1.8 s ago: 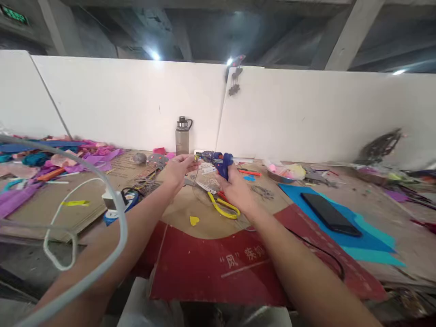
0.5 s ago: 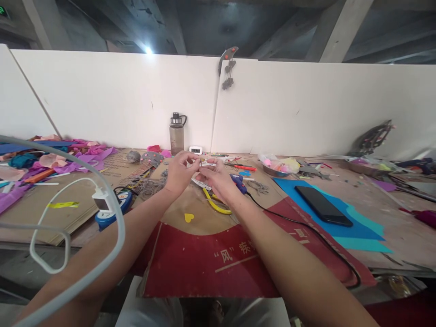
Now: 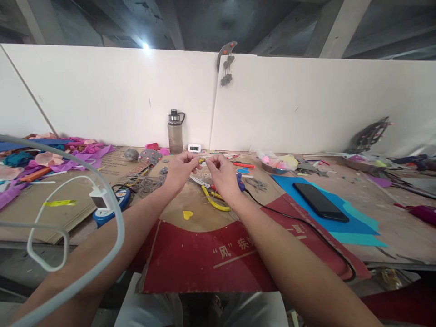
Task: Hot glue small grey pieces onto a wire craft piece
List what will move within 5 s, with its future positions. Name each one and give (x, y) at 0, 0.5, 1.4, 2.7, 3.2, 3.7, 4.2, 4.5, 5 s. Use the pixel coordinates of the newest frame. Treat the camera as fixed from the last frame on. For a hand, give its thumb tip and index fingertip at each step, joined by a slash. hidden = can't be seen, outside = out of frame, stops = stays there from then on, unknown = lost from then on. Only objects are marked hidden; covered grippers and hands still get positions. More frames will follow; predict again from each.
blue hot glue gun: (240, 183) (240, 183) (240, 183) (240, 183) (240, 183) (232, 166) (214, 151) (212, 153) (211, 154)
small yellow craft piece with grey wire: (202, 161) (204, 163) (206, 166) (179, 157) (182, 154) (185, 152) (183, 153) (184, 153) (188, 154)
left hand: (202, 157)/(199, 162) (204, 160)/(202, 165) (206, 168)/(206, 169) (181, 152)/(180, 155) unknown
right hand: (208, 160)/(208, 164) (209, 161)/(210, 163) (212, 166)/(209, 170) (208, 167)/(205, 173) (223, 179)/(223, 188) (229, 175)/(230, 175) (212, 165)/(211, 155) stops

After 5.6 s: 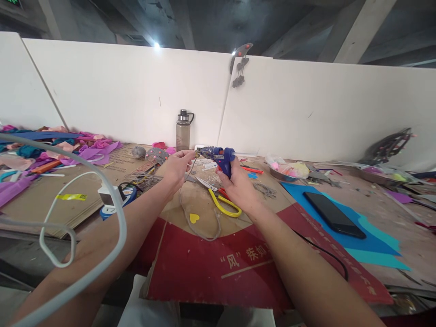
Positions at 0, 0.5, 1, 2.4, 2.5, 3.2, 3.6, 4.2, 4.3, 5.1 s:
blue hot glue gun: (222, 157) (227, 155) (233, 180) hidden hidden hidden hidden hidden hidden (246, 185)
small yellow craft piece with grey wire: (196, 153) (194, 153) (201, 156) (217, 168) (217, 169) (214, 167) (216, 168) (217, 171) (216, 171) (203, 158)
left hand: (198, 153)/(194, 158) (196, 151)/(191, 155) (201, 155)/(199, 157) (218, 166)/(217, 171) (218, 168)/(218, 171) (212, 168)/(212, 171) (215, 168)/(215, 172) (217, 172)/(218, 174) (215, 173)/(215, 174) (203, 155)/(200, 157)
right hand: (219, 170)/(219, 158) (223, 169)/(223, 161) (236, 173)/(239, 173) (222, 165)/(220, 169) (223, 166)/(220, 170) (219, 168)/(219, 171) (220, 167)/(217, 170) (221, 171)/(219, 174) (219, 171)/(217, 172) (211, 174)/(210, 179)

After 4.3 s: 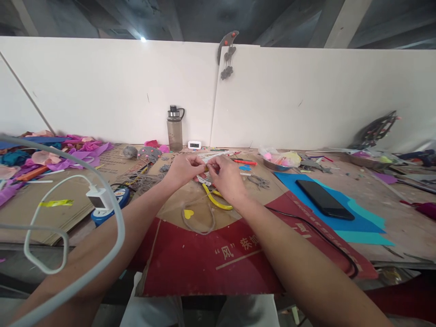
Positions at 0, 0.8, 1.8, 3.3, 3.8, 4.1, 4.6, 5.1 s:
blue hot glue gun: hidden (237, 178) (228, 174) (209, 152) (207, 153) (207, 153) (226, 156) (230, 165)
small yellow craft piece with grey wire: (207, 166) (193, 154) (183, 144) (186, 149) (185, 149) (184, 148) (185, 147) (198, 152)
left hand: (206, 168)/(206, 169) (193, 152)/(191, 154) (182, 144)/(181, 148) (187, 147)/(185, 154) (186, 148)/(184, 154) (184, 148)/(182, 153) (184, 147)/(183, 150) (194, 154)/(196, 154)
right hand: (210, 166)/(208, 168) (202, 170)/(202, 174) (229, 180)/(232, 183) (213, 168)/(207, 161) (211, 167)/(207, 163) (211, 169)/(207, 164) (226, 167)/(225, 167) (210, 159)/(217, 154)

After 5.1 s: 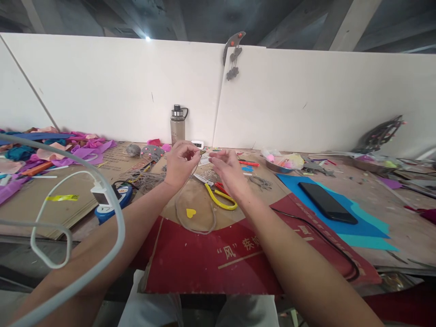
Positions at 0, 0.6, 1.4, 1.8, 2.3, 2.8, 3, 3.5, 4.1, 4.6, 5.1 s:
blue hot glue gun: (233, 165) (241, 180) (241, 180) hidden hidden hidden hidden hidden (234, 166) (220, 146) (217, 149)
small yellow craft piece with grey wire: (202, 152) (204, 154) (207, 156) (211, 157) (208, 160) (210, 159) (203, 154) (174, 145) (191, 149) stops
left hand: (198, 153)/(199, 153) (202, 153)/(202, 155) (207, 155)/(203, 159) (211, 155)/(212, 155) (210, 156)/(206, 160) (213, 158)/(209, 163) (203, 153)/(200, 157) (175, 145)/(172, 147) (192, 148)/(188, 153) stops
right hand: (214, 158)/(220, 154) (204, 157)/(205, 160) (209, 155)/(208, 156) (214, 156)/(213, 161) (210, 157)/(211, 163) (212, 157)/(210, 162) (211, 159)/(211, 165) (217, 174)/(216, 184) (232, 174)/(234, 174) (218, 164)/(216, 150) (218, 166)/(212, 157)

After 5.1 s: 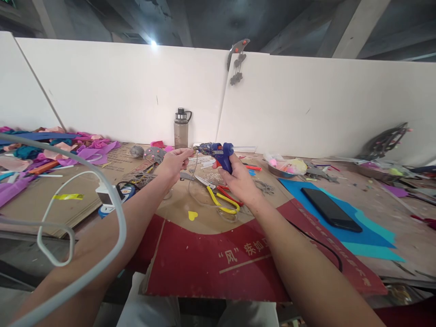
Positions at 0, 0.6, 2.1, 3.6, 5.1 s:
blue hot glue gun: (221, 153) (220, 153) (245, 182) stops
small yellow craft piece with grey wire: (196, 151) (195, 151) (208, 160) (211, 167) (209, 164)
left hand: (196, 149)/(193, 155) (196, 149)/(193, 156) (209, 159)/(204, 162) (211, 169)/(207, 173) (209, 165)/(206, 165)
right hand: (221, 169)/(215, 160) (220, 168)/(215, 158) (210, 166)/(213, 162) (215, 166)/(213, 169) (212, 167)/(213, 171)

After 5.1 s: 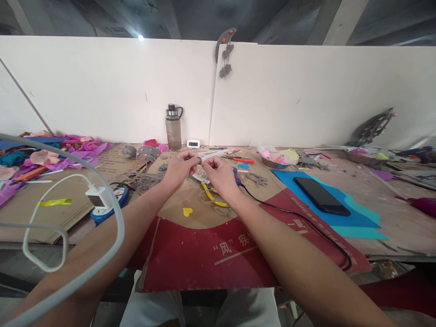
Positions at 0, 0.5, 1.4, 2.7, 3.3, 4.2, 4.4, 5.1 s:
blue hot glue gun: (236, 176) (236, 176) hidden hidden (210, 145) (204, 150) (203, 152) (217, 144)
small yellow craft piece with grey wire: (201, 160) (201, 159) (206, 161) (182, 143) (179, 145) stops
left hand: (200, 161)/(197, 161) (200, 158)/(198, 160) (206, 160)/(204, 162) (183, 141)/(182, 143) (180, 143)/(179, 147) stops

